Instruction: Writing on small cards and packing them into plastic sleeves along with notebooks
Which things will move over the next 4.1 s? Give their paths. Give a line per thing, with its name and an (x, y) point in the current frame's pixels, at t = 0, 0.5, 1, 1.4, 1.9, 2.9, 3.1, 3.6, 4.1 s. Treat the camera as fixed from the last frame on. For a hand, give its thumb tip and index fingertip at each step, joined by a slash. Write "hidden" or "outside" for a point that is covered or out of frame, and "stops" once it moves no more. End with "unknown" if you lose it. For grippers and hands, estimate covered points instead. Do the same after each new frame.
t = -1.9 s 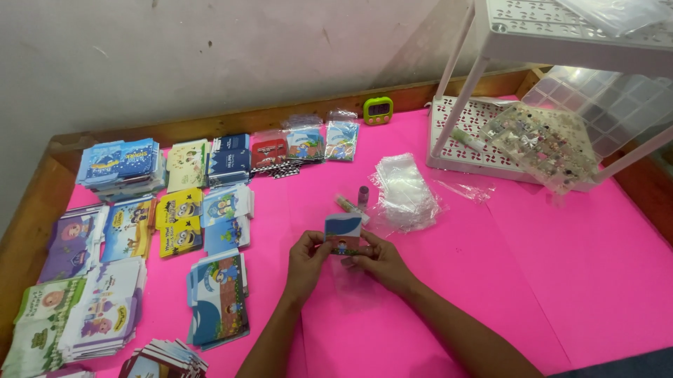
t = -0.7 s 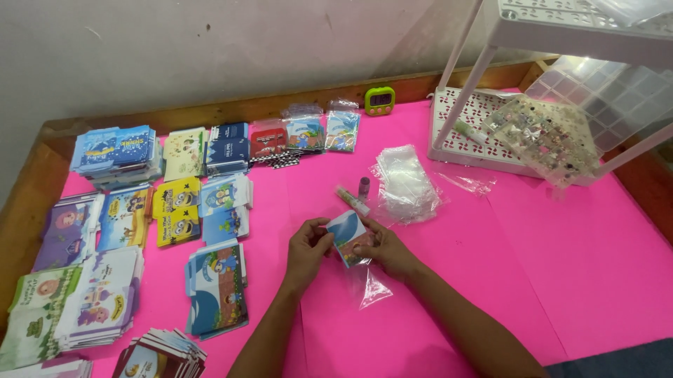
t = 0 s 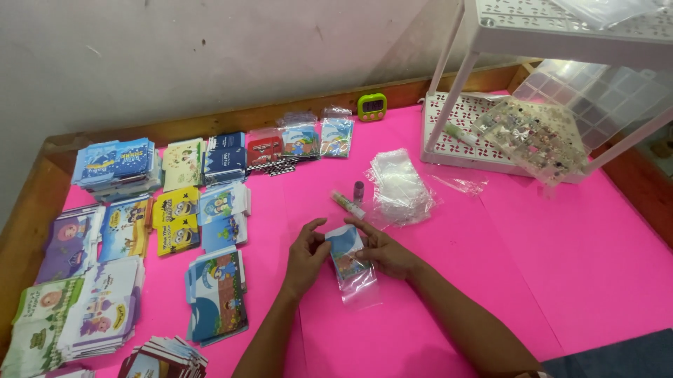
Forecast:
blue cartoon card envelope: (348, 252) (356, 272) (350, 261) (351, 264) (338, 252) (330, 250) stops
clear plastic sleeve: (355, 275) (358, 277) (349, 258) (349, 260) (335, 249) (328, 246) stops
left hand: (327, 244)/(327, 224) (346, 251)/(346, 249) (338, 244)/(337, 238) (341, 248)/(341, 240) (314, 237)/(317, 233) (317, 234)/(313, 224) (314, 231)/(308, 228) (309, 230)/(308, 226) (309, 231)/(305, 233)
right hand: (355, 255)/(346, 215) (355, 254)/(348, 214) (359, 261)/(346, 224) (357, 260)/(344, 226) (357, 240)/(336, 242) (348, 256)/(343, 241) (350, 255)/(344, 238) (348, 260)/(340, 237) (349, 264)/(337, 244)

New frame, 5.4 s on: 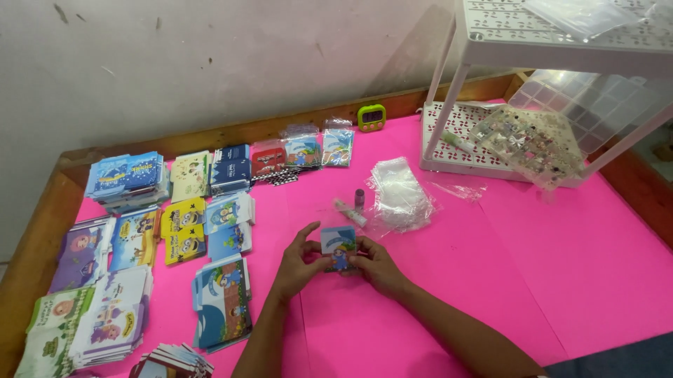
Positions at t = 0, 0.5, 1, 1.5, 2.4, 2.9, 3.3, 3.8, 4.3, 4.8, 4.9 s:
blue cartoon card envelope: (340, 249) (321, 181) (329, 142) (322, 131) (324, 151) stops
clear plastic sleeve: (340, 246) (320, 177) (329, 137) (322, 127) (324, 147) stops
blue cartoon card envelope: (223, 302) (223, 302) (223, 302) (223, 302) (223, 302) (223, 302) (229, 292) (327, 265) stops
blue cartoon envelope blank: hidden hidden hidden hidden hidden hidden (214, 315) (244, 283) stops
purple glue stick: (360, 200) (360, 200) (360, 200) (360, 200) (360, 200) (360, 200) (360, 200) (360, 200) (351, 203) (352, 199) (342, 212)
left hand: (332, 262)/(319, 224) (309, 204)/(295, 176) (320, 166)/(327, 152) (335, 158)/(324, 137) (300, 185)/(297, 174) (260, 245)/(257, 240) (258, 261)/(257, 266) (313, 245)/(311, 228) (317, 238)/(322, 218) (310, 241)/(301, 211) (302, 236)/(298, 211)
right hand: (350, 258)/(344, 243) (340, 276)/(331, 266) (340, 270)/(330, 263) (339, 272)/(327, 264) (336, 265)/(326, 256) (353, 249)/(348, 246) (356, 234)/(357, 227) (347, 216)/(361, 195) (349, 211)/(353, 195) (357, 204)/(358, 193) (348, 213)/(347, 203)

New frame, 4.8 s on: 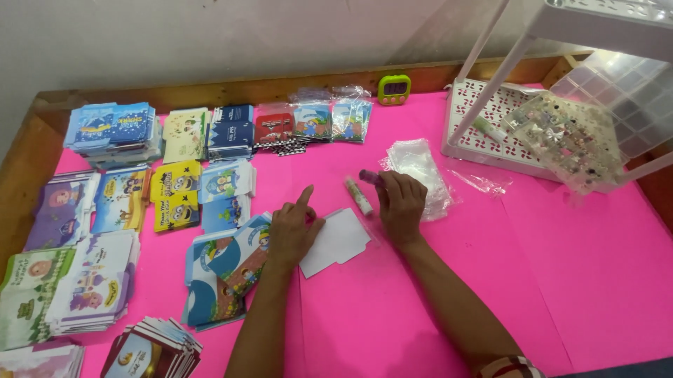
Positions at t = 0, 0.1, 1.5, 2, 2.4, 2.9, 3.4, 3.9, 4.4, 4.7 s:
blue cartoon card envelope: (332, 242) (333, 242) (329, 244) (332, 236) (332, 234) (331, 231) (332, 230) (336, 228) stops
purple glue stick: (369, 177) (357, 191) (328, 205) (354, 189) (348, 195) (360, 209) (376, 222) (392, 210) (418, 189) (390, 173)
left hand: (319, 218)/(312, 186) (311, 212)/(309, 186) (302, 222)/(303, 182) (317, 221)/(309, 186) (316, 219)/(309, 187) (319, 215)/(320, 198) (317, 215)/(323, 202) (325, 219)/(327, 214) (330, 221)/(336, 207) (330, 218)/(334, 209)
right hand: (375, 184)/(377, 172) (364, 193)/(364, 181) (326, 210)/(321, 192) (350, 195)/(355, 176) (348, 198)/(347, 181) (361, 213)/(357, 194) (373, 225)/(376, 204) (384, 221)/(392, 208) (409, 195)/(422, 185) (382, 181)/(393, 169)

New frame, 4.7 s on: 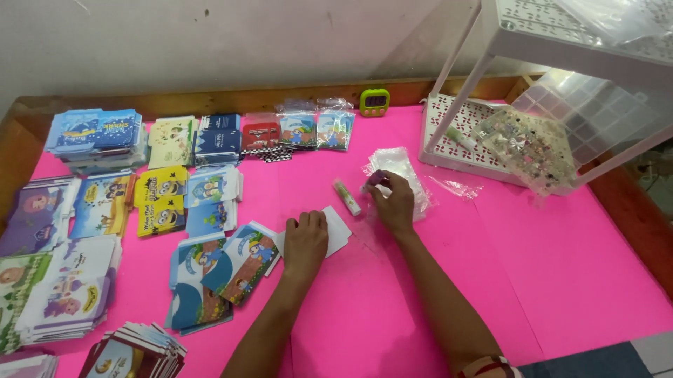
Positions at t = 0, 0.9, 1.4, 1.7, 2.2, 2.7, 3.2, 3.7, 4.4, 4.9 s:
left hand: (316, 223)/(319, 214) (317, 224)/(322, 216) (319, 223)/(329, 213) (321, 224)/(326, 214) (318, 223)/(325, 212) (314, 235)/(319, 209) (304, 228)/(312, 210) (310, 229)/(317, 213) (316, 229)/(322, 226) (298, 212)/(286, 209)
right hand: (366, 187)/(376, 176) (339, 247)/(342, 220) (338, 249)/(332, 233) (331, 251)/(330, 226) (325, 277)/(336, 235) (325, 276)/(335, 234) (324, 272)/(335, 236) (321, 251)/(330, 224) (343, 237)/(341, 234) (341, 243)/(334, 223)

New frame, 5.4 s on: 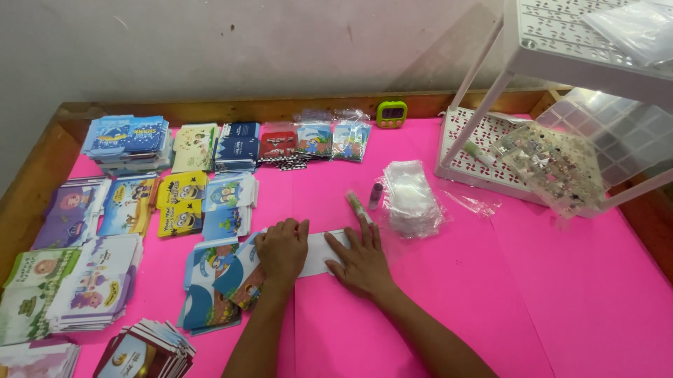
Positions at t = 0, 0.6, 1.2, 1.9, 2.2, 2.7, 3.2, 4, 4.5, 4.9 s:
blue cartoon card envelope: (316, 253) (335, 248) (343, 250) (339, 252) (338, 252) (340, 252) (341, 258) (317, 218) (318, 222) (291, 206)
clear plastic sleeve: hidden hidden hidden hidden hidden hidden hidden (379, 263) (347, 259) (331, 246)
left hand: (306, 221)/(297, 230) (310, 227)/(295, 199) (332, 247)/(329, 209) (322, 230)/(312, 202) (330, 245)/(324, 202) (332, 267)/(338, 224) (327, 250)/(329, 221) (306, 224)/(300, 198) (302, 224)/(311, 211) (295, 221)/(281, 200)
right hand: (327, 262)/(327, 236) (346, 251)/(340, 222) (359, 235)/(350, 226) (340, 250)/(337, 238) (341, 250)/(337, 240) (340, 249)/(337, 238) (341, 251)/(343, 223) (377, 236)/(374, 231) (329, 280)/(326, 276) (341, 261)/(345, 247)

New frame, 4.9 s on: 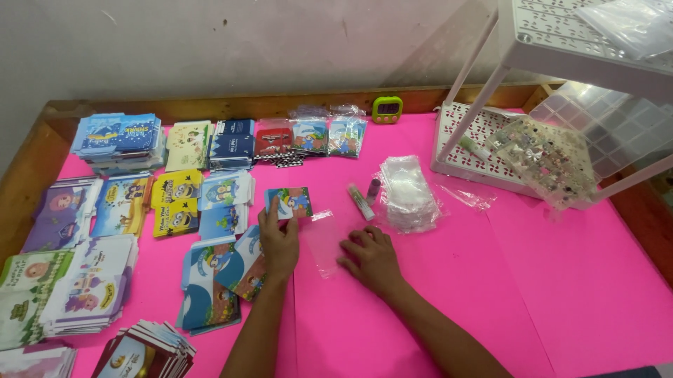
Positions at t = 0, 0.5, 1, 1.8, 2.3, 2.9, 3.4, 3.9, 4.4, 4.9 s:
blue cartoon card envelope: (288, 204) (305, 202) (322, 213) (323, 219) (331, 228) (331, 230) (330, 230) (330, 226) (317, 216) (321, 221)
clear plastic sleeve: (329, 244) (336, 244) (339, 260) (347, 269) (346, 276) (346, 275) (340, 270) (346, 265) (339, 261) (343, 267)
left hand: (292, 219)/(278, 198) (312, 230)/(295, 196) (326, 237)/(310, 202) (313, 222)/(312, 209) (318, 227)/(319, 218) (334, 239)/(331, 244) (328, 233)/(324, 238) (331, 237)/(326, 238) (309, 223)/(313, 213) (313, 226)/(314, 210)
right hand: (339, 258)/(342, 245) (340, 257)/(350, 234) (350, 248)/(347, 232) (354, 243)/(348, 239) (342, 249)/(342, 242) (339, 253)/(338, 245) (350, 235)/(337, 238) (340, 245)/(328, 239) (346, 244)/(347, 234) (338, 248)/(340, 240)

